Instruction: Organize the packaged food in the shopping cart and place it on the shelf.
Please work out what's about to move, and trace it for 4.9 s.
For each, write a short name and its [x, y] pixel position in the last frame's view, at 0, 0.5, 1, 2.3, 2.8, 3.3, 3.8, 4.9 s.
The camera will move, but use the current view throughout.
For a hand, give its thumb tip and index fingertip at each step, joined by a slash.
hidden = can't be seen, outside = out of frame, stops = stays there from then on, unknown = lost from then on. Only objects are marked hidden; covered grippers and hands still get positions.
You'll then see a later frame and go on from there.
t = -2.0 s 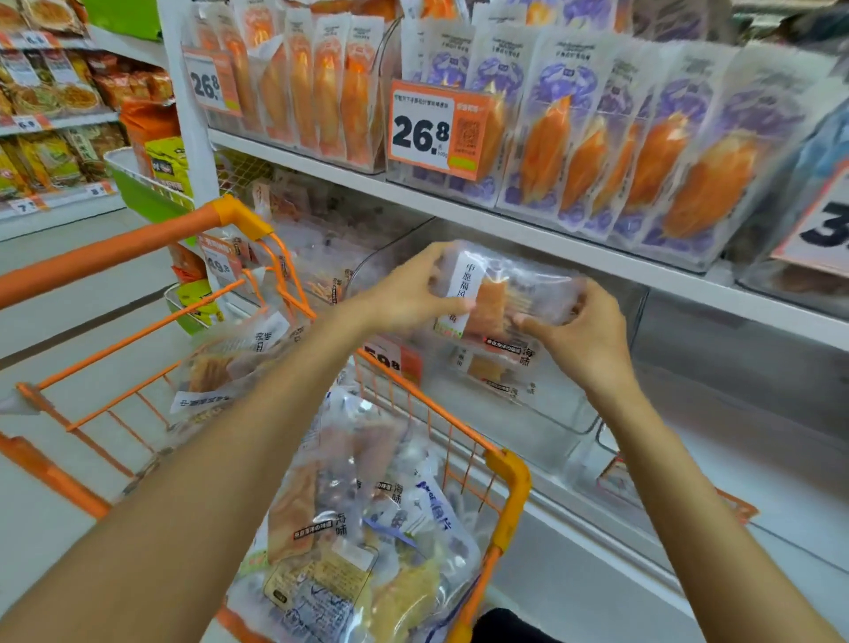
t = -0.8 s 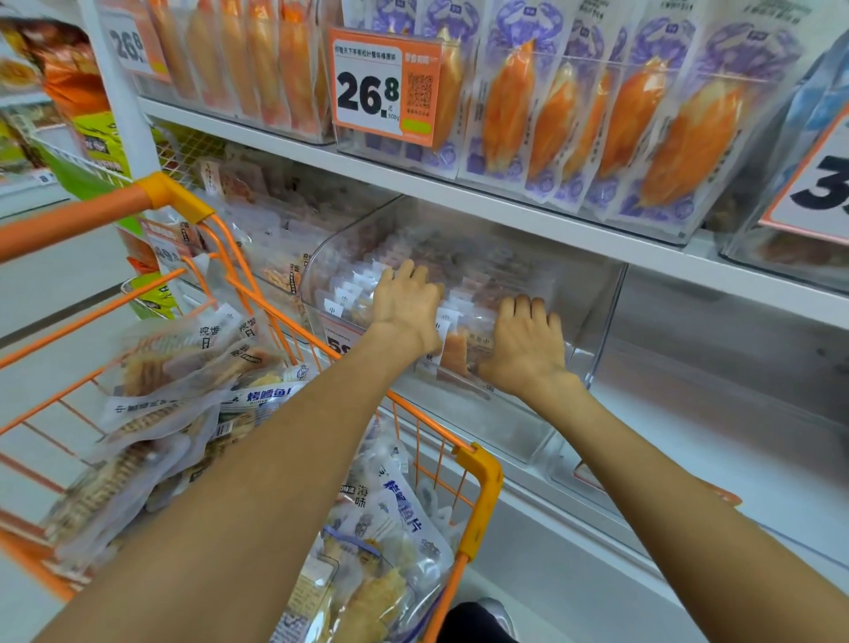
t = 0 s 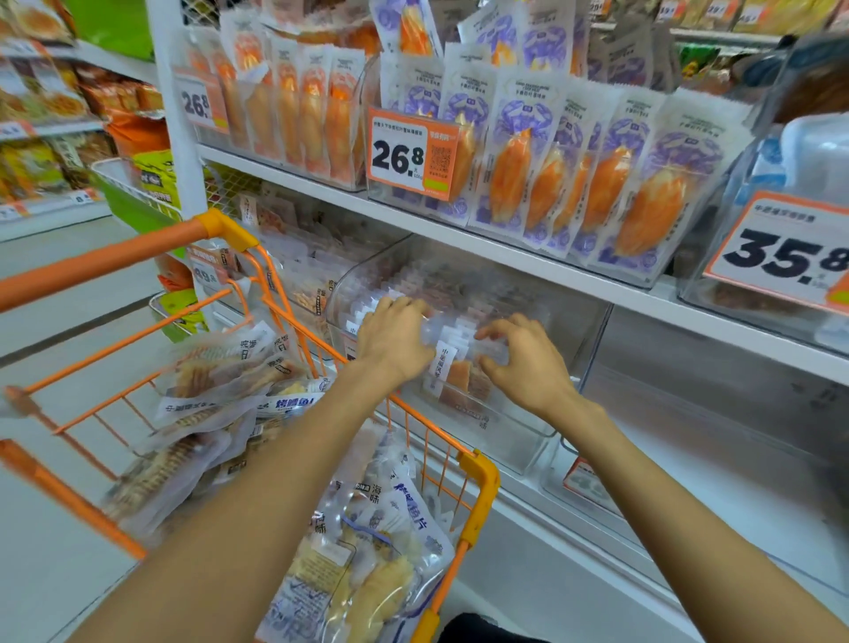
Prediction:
stack of clear squid snack packets: [464, 371] [420, 389] stops
clear squid snack packet: hidden [281, 457] [265, 453] [217, 382] [280, 421] [197, 395] [184, 391] hidden
clear squid snack packet: [280, 516] [280, 516] [280, 516] [305, 515] [367, 431] [213, 382] [200, 379] hidden
clear squid snack packet: hidden hidden hidden hidden hidden [307, 465] [316, 497] [341, 472]
left hand: [430, 340]/[428, 304] [183, 441]/[187, 397] [204, 407]/[197, 404] [168, 389]/[177, 371] [264, 406]/[287, 404] [177, 379]/[159, 362] [152, 385]/[143, 367] [324, 442]/[320, 430]
right hand: [479, 354]/[476, 331] [297, 457]/[297, 410] [297, 461]/[298, 471] [333, 466]/[317, 429] [395, 379]/[379, 370] [353, 396]/[355, 378] [333, 533]/[327, 452] [350, 418]/[341, 400]

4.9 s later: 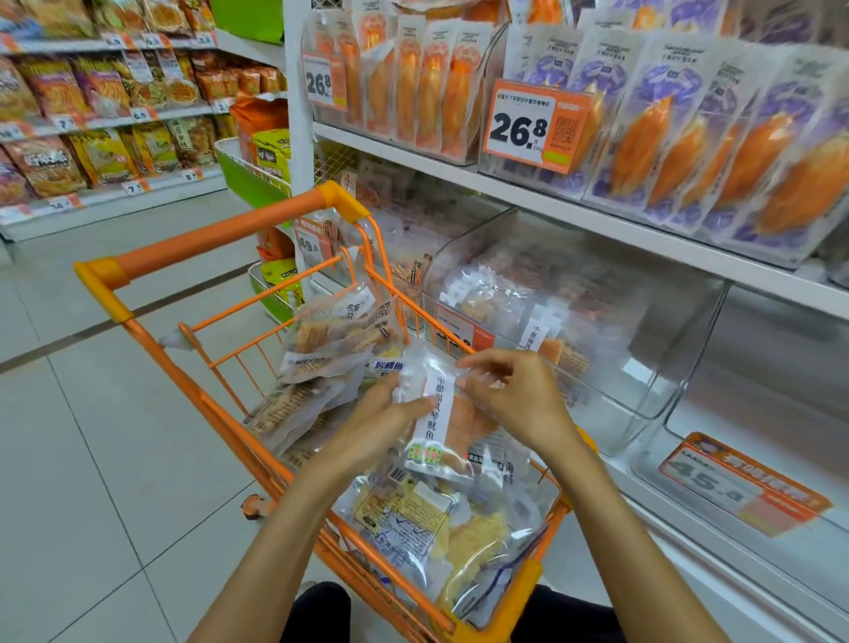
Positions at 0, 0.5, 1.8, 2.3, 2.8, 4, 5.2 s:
clear squid snack packet: [454, 422] [564, 352] [560, 355] [558, 359] [560, 357] [544, 357] [544, 357]
clear squid snack packet: hidden hidden [440, 421] [440, 421] hidden [411, 411] [288, 333]
left hand: [437, 395]/[432, 384] [534, 318]/[545, 299] [534, 324]/[540, 305] [529, 316]/[536, 314] [543, 321]/[541, 311] [386, 431]/[410, 413] [240, 324]/[227, 307]
right hand: [458, 377]/[452, 360] [579, 364]/[584, 340] [562, 363]/[555, 334] [579, 351]/[560, 331] [568, 344]/[571, 315] [403, 454]/[421, 396] [382, 369]/[377, 344]

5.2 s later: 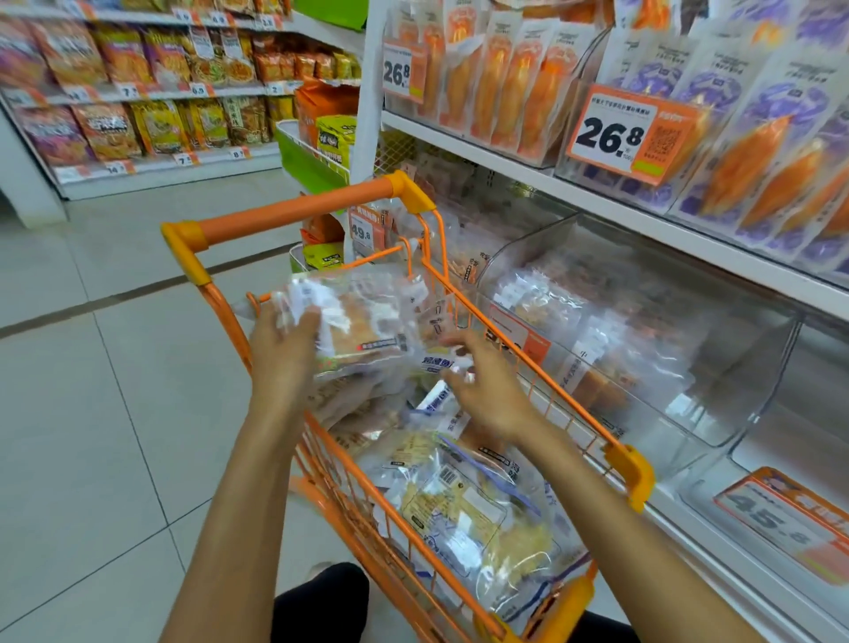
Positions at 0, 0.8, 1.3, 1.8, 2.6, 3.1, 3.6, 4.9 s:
clear squid snack packet: [356, 318] [369, 326] [427, 357] [343, 313] [357, 313] hidden hidden hidden
clear squid snack packet: [471, 427] [516, 373] [494, 357] [347, 298] [357, 300] [436, 356] hidden hidden
clear squid snack packet: hidden [489, 433] [489, 433] [489, 433] [446, 390] [509, 361] [487, 365] [538, 351]
left hand: [313, 304]/[299, 286] [336, 326]/[335, 310] [431, 313]/[417, 321] [317, 295]/[283, 281] [328, 293]/[298, 281] [435, 358]/[445, 344] [489, 357]/[474, 335] [531, 373]/[514, 308]
right hand: [438, 364]/[434, 338] [538, 373]/[529, 376] [521, 368]/[508, 361] [459, 301]/[459, 274] [483, 423]/[484, 420] [559, 344]/[551, 347] [542, 352]/[537, 345] [556, 368]/[563, 334]

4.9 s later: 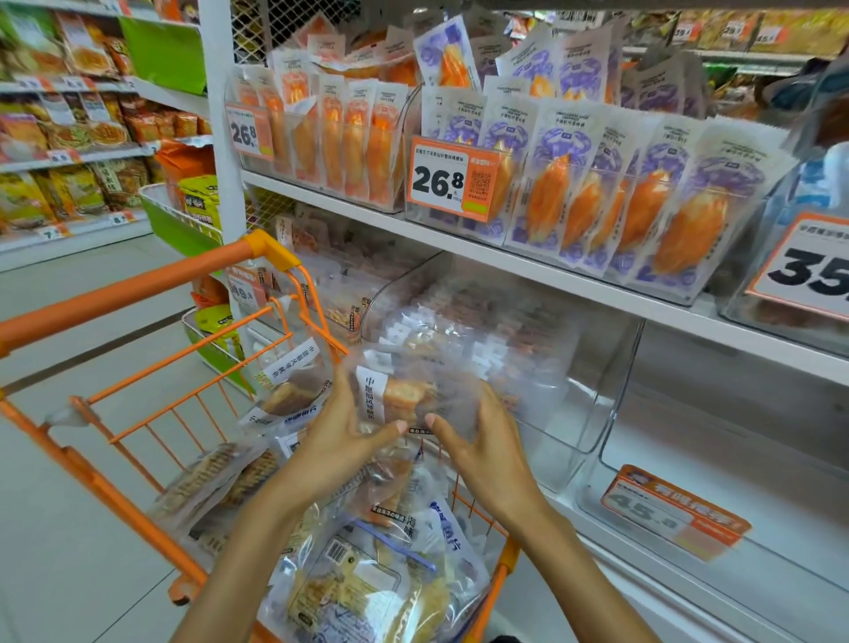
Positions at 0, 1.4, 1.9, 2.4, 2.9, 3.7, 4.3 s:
clear squid snack packet: [409, 395] [481, 292] [472, 291] [471, 288] [467, 286] stops
left hand: [407, 419]/[383, 354] [454, 288]/[454, 276] [446, 287]/[432, 258] [438, 292]/[432, 292] [436, 289]/[435, 237] [437, 286]/[453, 252] [433, 278]/[447, 259]
right hand: [427, 410]/[429, 374] [492, 305]/[506, 287] [487, 299]/[499, 293] [479, 303]/[492, 291] [476, 299]/[517, 257] [477, 290]/[475, 267] [493, 276]/[487, 277]

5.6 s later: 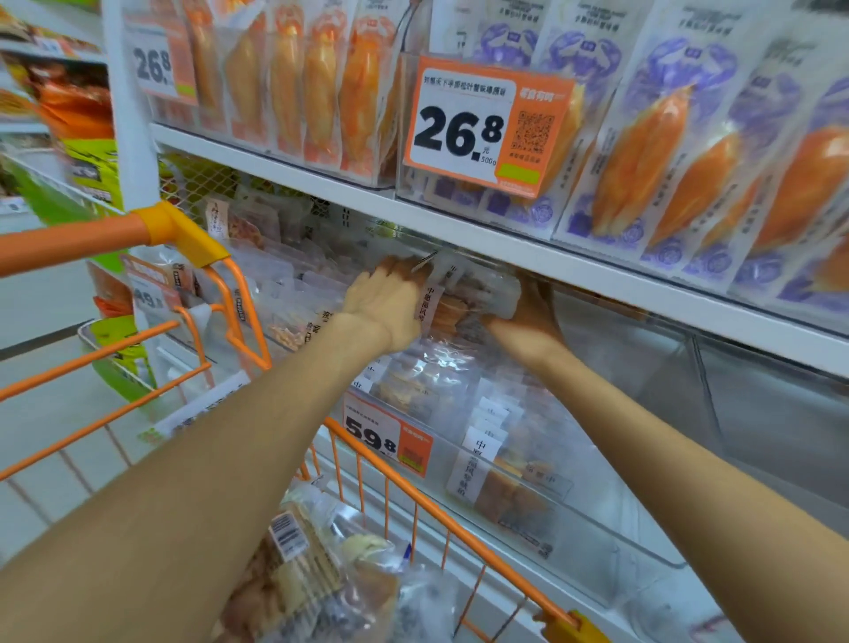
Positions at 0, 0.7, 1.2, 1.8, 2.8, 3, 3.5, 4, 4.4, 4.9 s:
clear squid snack packet: hidden outside [274, 619] [379, 584] [347, 530] [425, 520] [341, 594] [446, 467] [540, 408] [532, 415]
clear squid snack packet: hidden hidden outside [20, 598] [110, 482] [124, 516] [300, 616] [430, 477] [531, 418] [525, 420]
left hand: [418, 314]/[427, 259] [240, 550]/[256, 487] outside/[48, 576] outside [152, 522]/[101, 516] [82, 551]/[73, 492] [210, 521]/[247, 590] [425, 505]/[394, 394] [496, 433]/[504, 397] [484, 445]/[490, 383]
right hand: [482, 315]/[513, 261] [441, 500]/[409, 506] outside/[248, 595] [426, 499]/[391, 546] [370, 543]/[382, 486] [454, 503]/[446, 475] [378, 568]/[389, 473] [460, 517]/[499, 413] [562, 454]/[582, 405] [542, 467]/[601, 413]

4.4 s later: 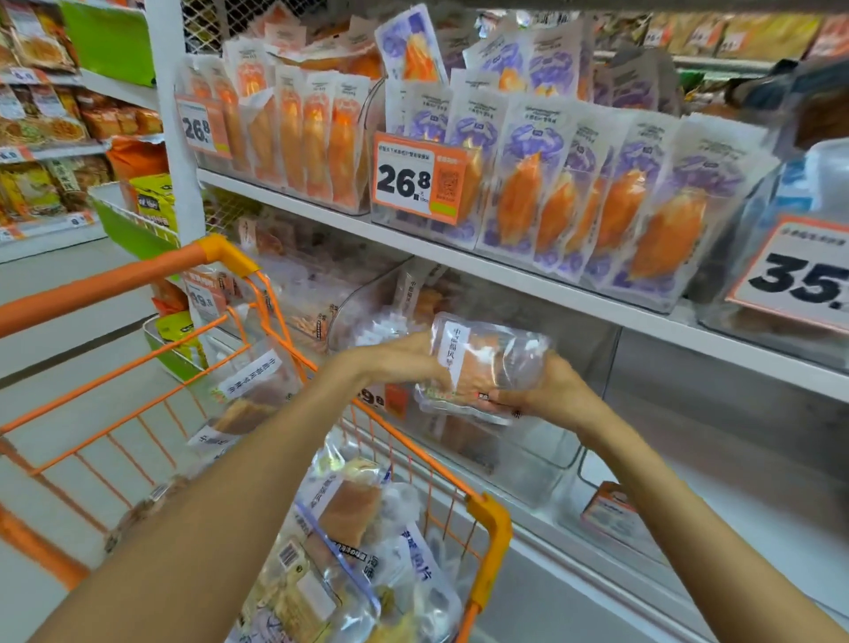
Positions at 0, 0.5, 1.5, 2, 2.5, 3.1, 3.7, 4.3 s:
clear squid snack packet: [480, 367] [477, 373] [464, 405] [459, 414] [460, 424] [468, 411] stops
blue-edged yellow fish fillet packet: [302, 586] [302, 586] [302, 586] [302, 586] [302, 586] [302, 586] [324, 528] [338, 622]
clear squid snack packet: hidden hidden hidden hidden hidden hidden [184, 538] [210, 497]
left hand: [446, 384]/[455, 361] [439, 393]/[448, 352] [441, 383]/[446, 368] [439, 381]/[446, 376] [432, 388]/[437, 388] [259, 461]/[267, 421] [176, 471]/[186, 462] [167, 432]/[179, 426]
right hand: [487, 395]/[509, 364] [477, 406]/[523, 369] [488, 401]/[466, 385] [483, 400]/[474, 394] [478, 415]/[478, 414] [360, 456]/[349, 447] [330, 511]/[340, 441] [351, 558]/[350, 543]

